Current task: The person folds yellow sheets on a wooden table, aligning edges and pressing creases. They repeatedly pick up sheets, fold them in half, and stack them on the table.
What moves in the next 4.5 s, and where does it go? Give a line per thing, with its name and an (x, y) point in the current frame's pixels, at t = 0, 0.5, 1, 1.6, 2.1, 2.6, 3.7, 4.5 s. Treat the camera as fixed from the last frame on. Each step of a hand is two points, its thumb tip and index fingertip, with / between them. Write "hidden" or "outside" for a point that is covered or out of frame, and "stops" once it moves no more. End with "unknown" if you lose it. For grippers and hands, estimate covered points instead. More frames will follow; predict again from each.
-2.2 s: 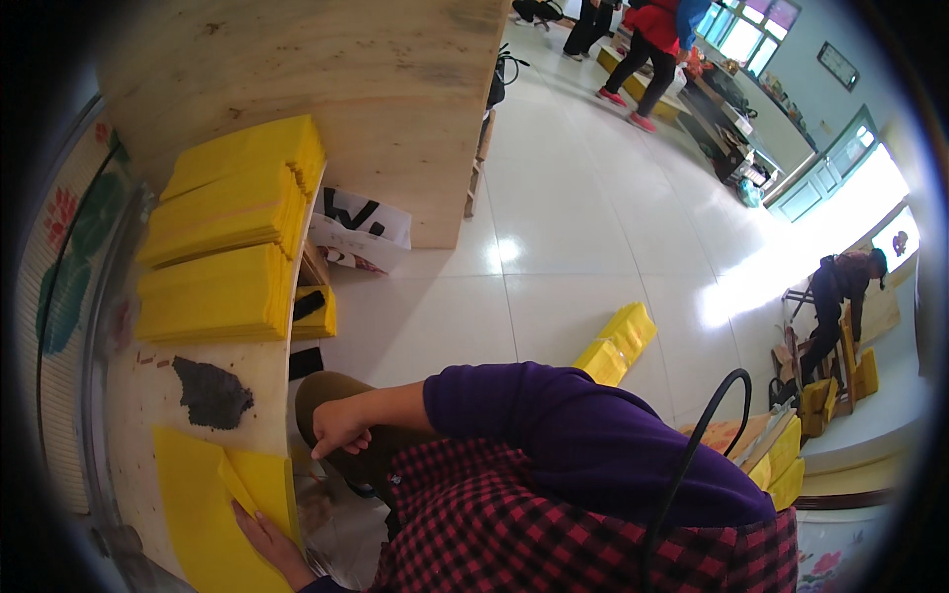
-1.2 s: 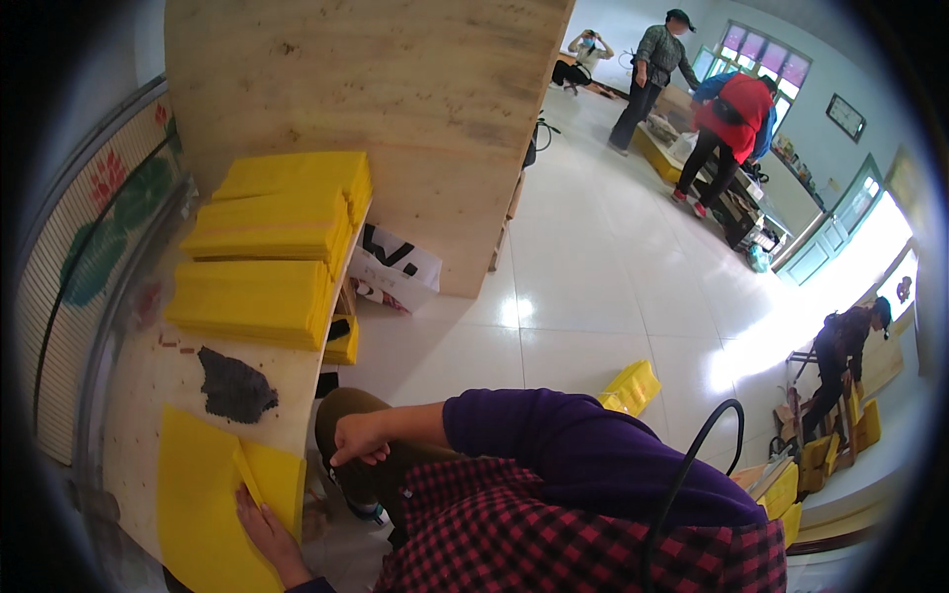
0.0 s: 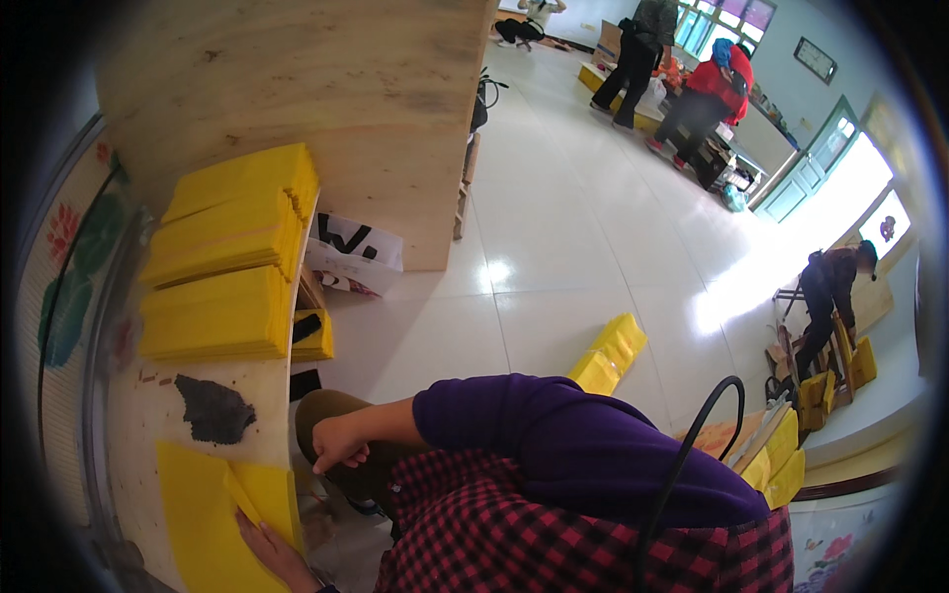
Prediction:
bunch of yellow paper sheets: (221, 510) (220, 510) (220, 513) (220, 516) (223, 517) (229, 535) stops
right hand: (317, 470)/(343, 464) (316, 471)/(343, 464) (317, 472)/(345, 465) (318, 471)/(346, 465) (318, 471)/(347, 464) (329, 447)/(346, 446) (240, 420)/(233, 412) (280, 468)/(266, 463)

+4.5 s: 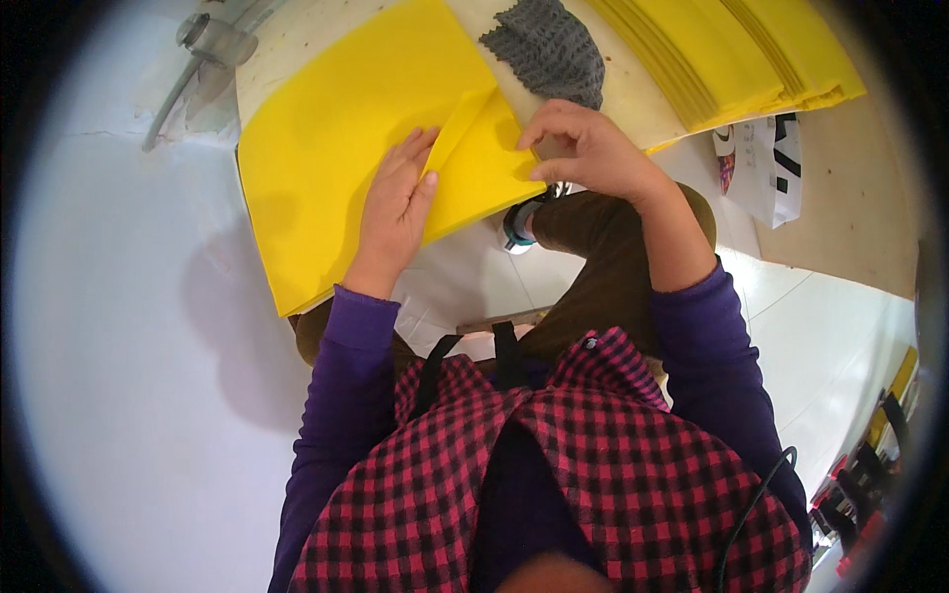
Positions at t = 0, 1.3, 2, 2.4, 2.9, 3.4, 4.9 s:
left hand: (435, 172)/(435, 146) (445, 177)/(441, 144) (453, 187)/(445, 143) (442, 180)/(442, 145) (448, 185)/(448, 142) (453, 199)/(454, 142) (444, 176)/(444, 147)
right hand: (535, 168)/(532, 145) (508, 146)/(520, 139) (502, 132)/(509, 125) (540, 127)/(548, 132) (555, 103)/(532, 87) (537, 94)/(508, 78) (576, 92)/(582, 93)

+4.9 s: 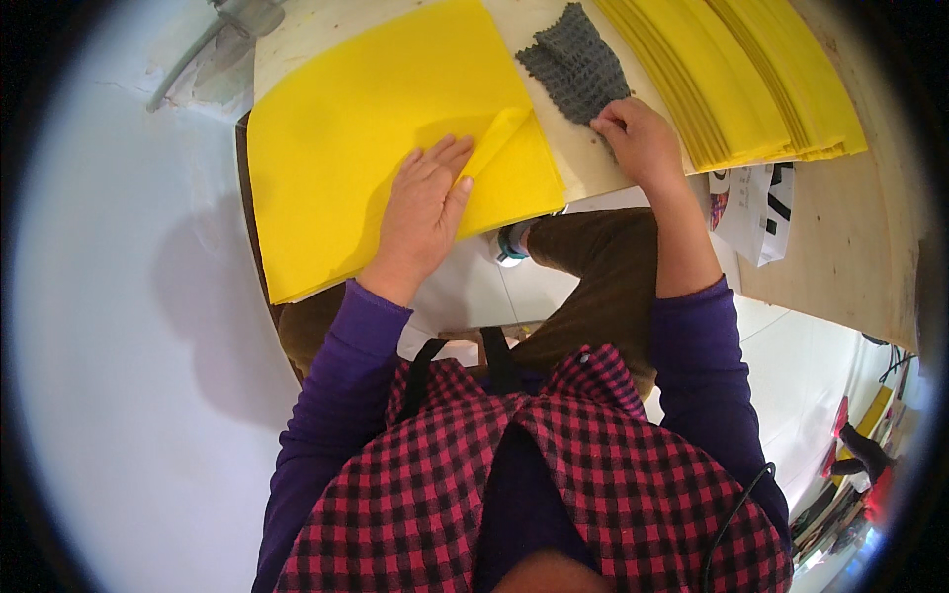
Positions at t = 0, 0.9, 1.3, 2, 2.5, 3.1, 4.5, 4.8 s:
bunch of yellow paper sheets: (393, 136) (397, 142) (395, 141) (394, 141) (394, 143) (393, 143) (372, 158) (368, 143)
left hand: (466, 181)/(468, 152) (473, 184)/(469, 152) (479, 196)/(475, 153) (467, 184)/(466, 153) (469, 184)/(467, 151) (479, 196)/(476, 155) (259, 226)/(263, 216) (260, 207)/(267, 196)
right hand: (597, 119)/(602, 120) (543, 166)/(549, 155) (529, 149)/(536, 135) (544, 182)/(547, 169) (541, 169)/(546, 161) (534, 154)/(535, 137) (532, 114)/(527, 106) (530, 85)/(523, 80)

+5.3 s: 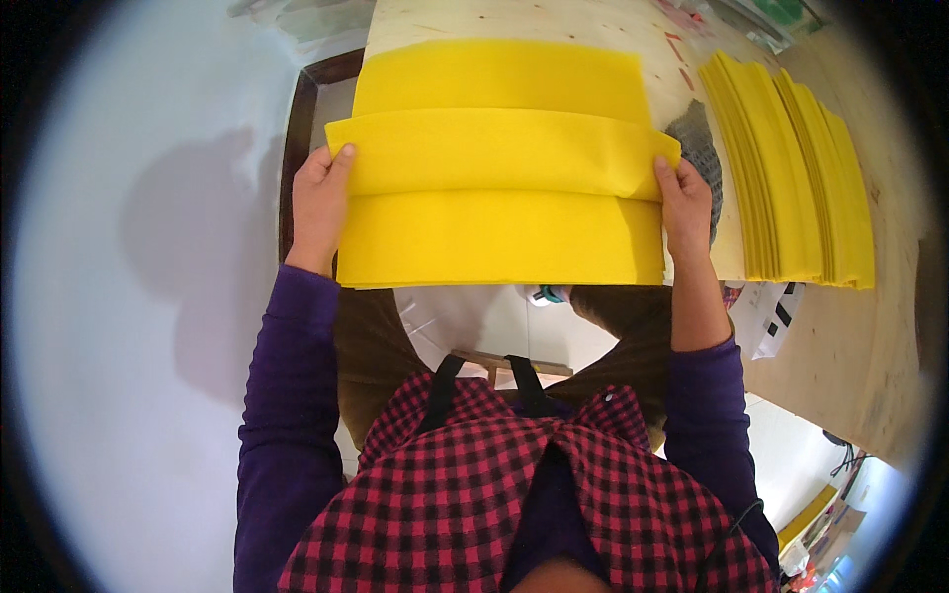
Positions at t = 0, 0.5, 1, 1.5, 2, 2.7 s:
right hand: (658, 157)/(649, 159) (648, 160)/(652, 157) (674, 157)/(680, 141) (681, 160)/(688, 142) (606, 204)/(636, 144) (525, 210)/(556, 145)

